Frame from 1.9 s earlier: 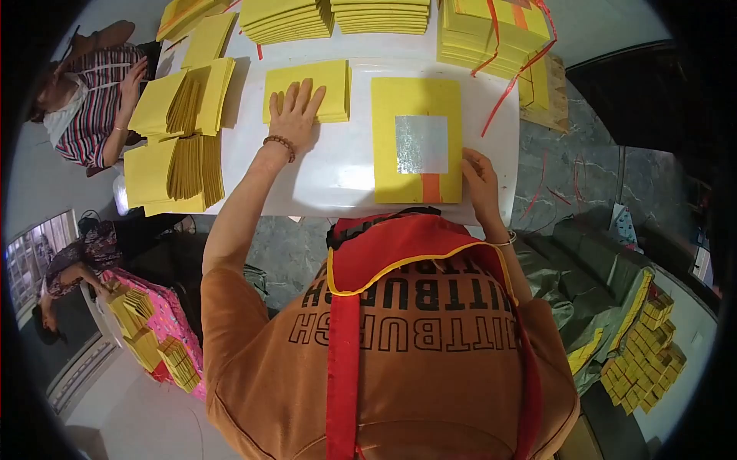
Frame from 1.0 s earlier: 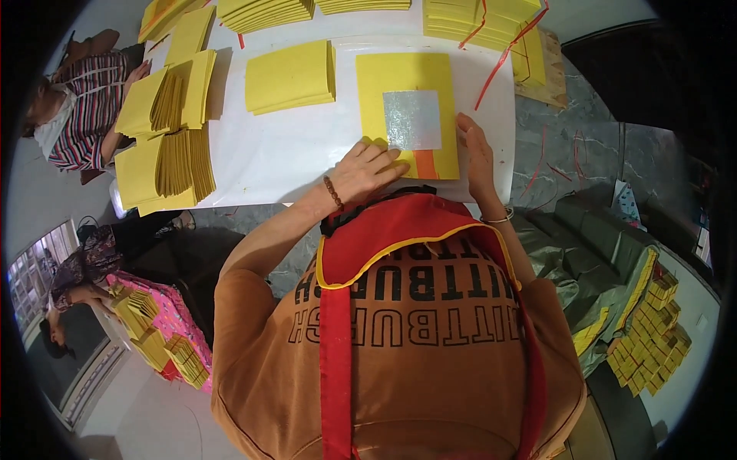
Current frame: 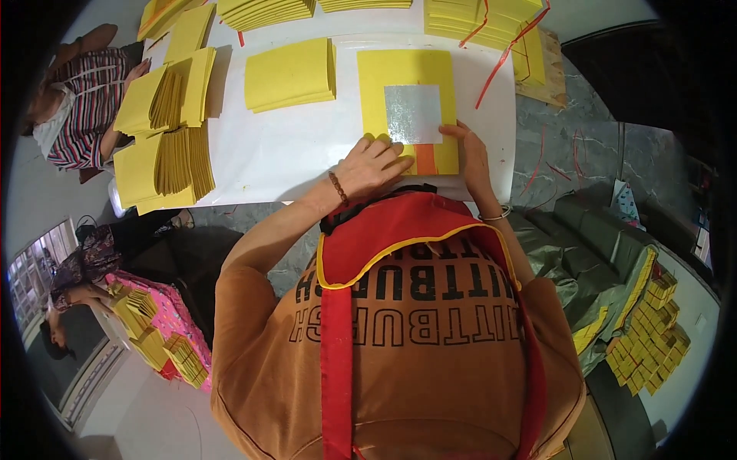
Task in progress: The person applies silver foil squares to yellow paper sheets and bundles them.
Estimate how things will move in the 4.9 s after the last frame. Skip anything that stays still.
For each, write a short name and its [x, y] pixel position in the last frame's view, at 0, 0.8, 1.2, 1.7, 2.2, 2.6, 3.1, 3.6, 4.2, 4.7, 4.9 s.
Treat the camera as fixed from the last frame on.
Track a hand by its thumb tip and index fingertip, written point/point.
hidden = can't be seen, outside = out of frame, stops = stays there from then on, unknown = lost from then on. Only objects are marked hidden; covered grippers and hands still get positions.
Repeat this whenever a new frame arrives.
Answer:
left hand: [393, 174]/[407, 158] [395, 169]/[408, 154] [397, 172]/[409, 155] [394, 171]/[412, 151] [396, 128]/[394, 126] [392, 132]/[393, 132] [400, 156]/[421, 149] [394, 175]/[420, 147] [395, 179]/[417, 150] [393, 177]/[414, 152] [393, 177]/[412, 156]
right hand: [471, 132]/[445, 128] [472, 130]/[444, 123] [470, 131]/[444, 124] [471, 130]/[445, 124] [469, 128]/[447, 122] [442, 146]/[443, 123] [446, 137]/[443, 126] stops

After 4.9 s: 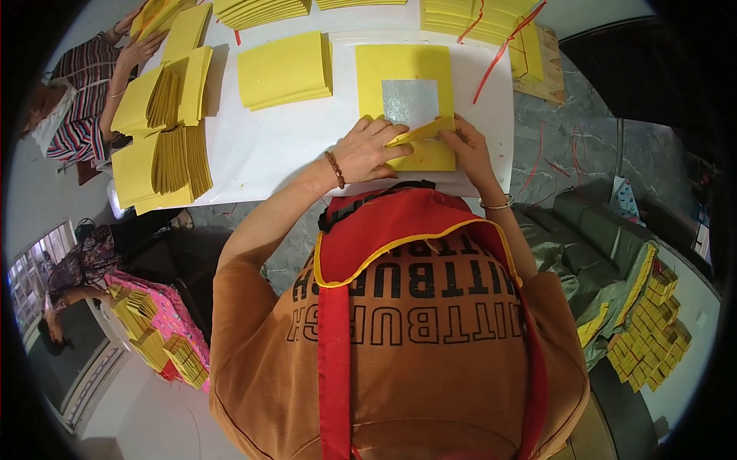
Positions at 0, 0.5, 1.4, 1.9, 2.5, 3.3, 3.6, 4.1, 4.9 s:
yellow foil-square paper sheets: [405, 105] [406, 105] [407, 106] [406, 104] [407, 106] [410, 127] [413, 115] [407, 107] [406, 106]
left hand: [391, 173]/[410, 152] [396, 160]/[398, 153] [392, 159]/[394, 156] [391, 151]/[394, 145] [382, 155]/[398, 136] [359, 139]/[385, 128] [372, 134]/[370, 127] [371, 120]/[361, 118] [416, 164]/[419, 124]
right hand: [444, 132]/[439, 122] [451, 135]/[462, 118] [443, 152]/[443, 148] [445, 156]/[460, 126] [440, 141]/[441, 123] [450, 156]/[450, 147] [444, 138]/[440, 130] [440, 118]/[459, 99] [436, 122]/[450, 106]

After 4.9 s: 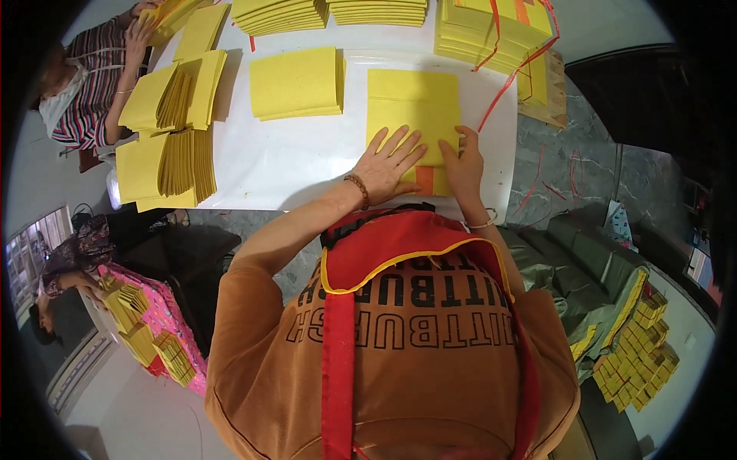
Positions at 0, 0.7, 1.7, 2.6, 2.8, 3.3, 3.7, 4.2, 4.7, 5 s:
yellow foil-square paper sheets: [413, 131] [413, 134] [297, 82] [300, 66] stops
yellow foil-square paper sheets: hidden hidden [416, 132] [416, 132] [416, 132] [406, 121] stops
left hand: [418, 186]/[424, 148] [415, 164]/[430, 141] [301, 110]/[312, 81] [321, 103]/[318, 71] [334, 103]/[330, 77] [364, 129]/[358, 102] [398, 183]/[407, 165] [397, 170]/[399, 166] [393, 163]/[392, 162] [392, 168]/[397, 150]
right hand: [440, 146]/[455, 132] [444, 155]/[452, 133] [461, 159]/[464, 144] [452, 161]/[462, 145] [453, 162]/[464, 144] [449, 147]/[455, 130] [435, 151]/[436, 146] [446, 142]/[436, 145] [444, 148]/[436, 145] [434, 157]/[435, 142]

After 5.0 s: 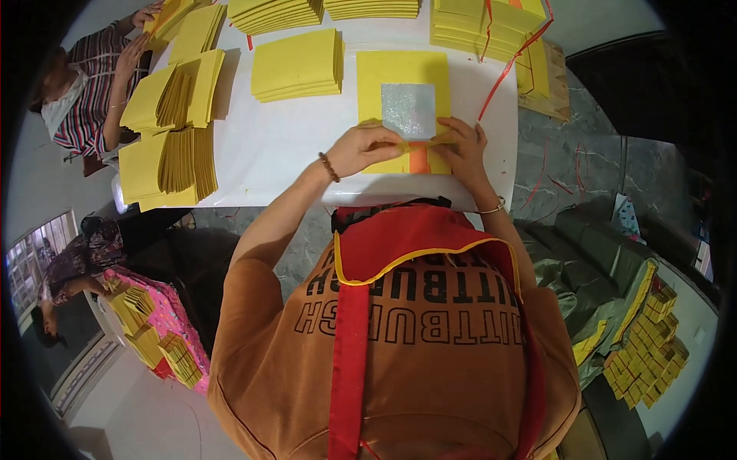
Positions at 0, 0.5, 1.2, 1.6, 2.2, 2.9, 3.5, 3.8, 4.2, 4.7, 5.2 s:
yellow foil-square paper sheets: [404, 110] [408, 129] [406, 116] [407, 113] [406, 114] [408, 103] [295, 63] stops
left hand: [392, 160]/[396, 141] [360, 152]/[382, 145] [374, 119]/[368, 125] [377, 123]/[369, 106] [420, 149]/[424, 117] [385, 116]/[404, 90] [297, 93]/[302, 61] [296, 95]/[298, 59] [381, 162]/[385, 131] [392, 166]/[388, 159] [384, 157]/[386, 156]
right hand: [435, 148]/[435, 133] [447, 167]/[441, 154] [441, 130]/[447, 118] [441, 130]/[447, 115] [422, 158]/[431, 130] [476, 140]/[479, 119] [457, 141]/[452, 131] [449, 144]/[449, 133] [447, 144]/[446, 134] [450, 139]/[445, 134] [457, 136]/[446, 132]

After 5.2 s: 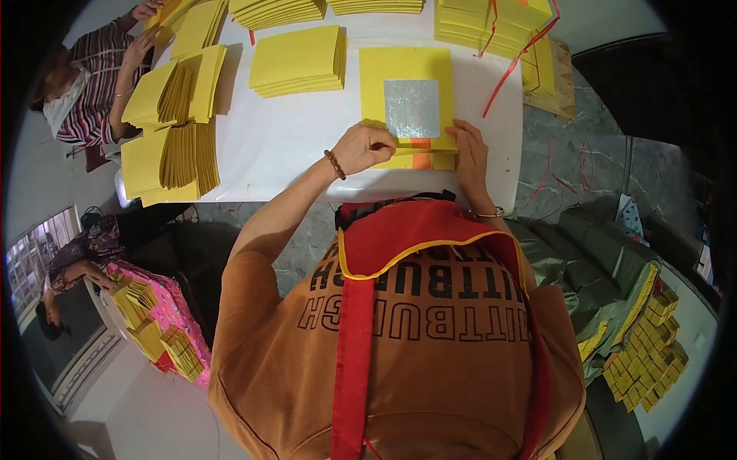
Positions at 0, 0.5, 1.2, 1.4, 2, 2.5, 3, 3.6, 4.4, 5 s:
yellow foil-square paper sheets: [407, 107] [408, 106] [416, 125] [414, 117] [410, 116] [409, 116] [409, 116] [294, 55] stops
left hand: [389, 153]/[390, 152] [385, 164]/[397, 132] [375, 135]/[368, 136] [376, 124]/[365, 131] [389, 121]/[381, 95] [419, 163]/[424, 126] [410, 143]/[421, 115] [286, 72]/[303, 44] [310, 98]/[326, 64] [393, 156]/[387, 149]
right hand: [462, 133]/[451, 129] [443, 147]/[446, 136] [442, 147]/[441, 135] [443, 132]/[452, 110] [441, 126]/[450, 108] [426, 153]/[435, 125] [452, 142]/[452, 122] [465, 131]/[459, 121] [456, 134]/[454, 125] [461, 129]/[455, 124]

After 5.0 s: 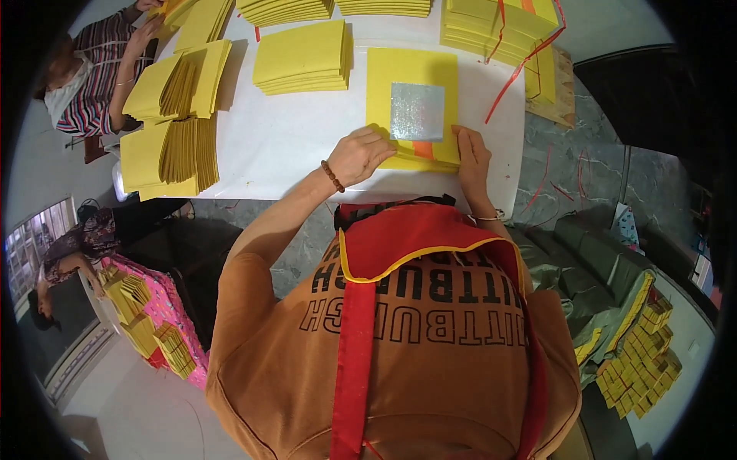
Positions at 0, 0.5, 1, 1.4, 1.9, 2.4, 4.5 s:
yellow foil-square paper sheets: [412, 109] [411, 109] [413, 106] [414, 135] [414, 113] [412, 113] [303, 53]
left hand: [394, 158]/[388, 151] [387, 146]/[385, 146] [370, 138]/[388, 122] [369, 157]/[380, 148] [379, 117]/[371, 122] [379, 118]/[367, 98] [295, 85]/[311, 53]
right hand: [462, 133]/[456, 129] [463, 133]/[455, 130] [445, 146]/[450, 135] [456, 166]/[455, 151] [447, 118]/[453, 113] [447, 116]/[455, 111] [465, 143]/[468, 123]

